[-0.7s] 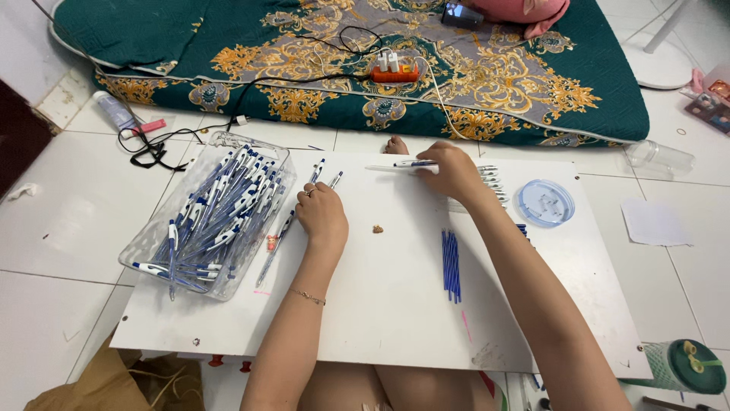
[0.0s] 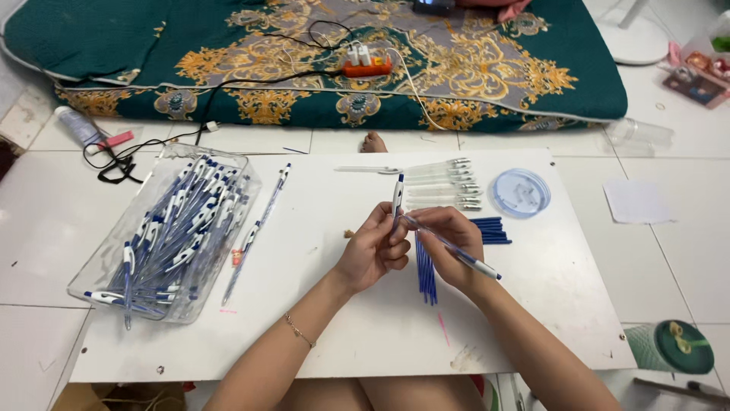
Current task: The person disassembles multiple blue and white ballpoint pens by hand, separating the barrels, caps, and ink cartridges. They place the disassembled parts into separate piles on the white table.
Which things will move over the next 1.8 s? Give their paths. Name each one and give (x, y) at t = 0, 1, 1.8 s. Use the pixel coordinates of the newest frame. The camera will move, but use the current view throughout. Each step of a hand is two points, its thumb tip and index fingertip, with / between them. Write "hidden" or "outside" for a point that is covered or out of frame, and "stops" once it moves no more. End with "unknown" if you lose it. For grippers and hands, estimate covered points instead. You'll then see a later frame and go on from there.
blue and white ballpoint pen: (454, 249) (486, 220) (502, 236)
blue and white ballpoint pen: (397, 205) (419, 235) (406, 246)
left hand: (393, 217)/(402, 211) (409, 244)/(417, 239) (401, 249)/(428, 223)
right hand: (417, 231)/(418, 223) (437, 212)/(438, 217) (506, 262)/(502, 255)

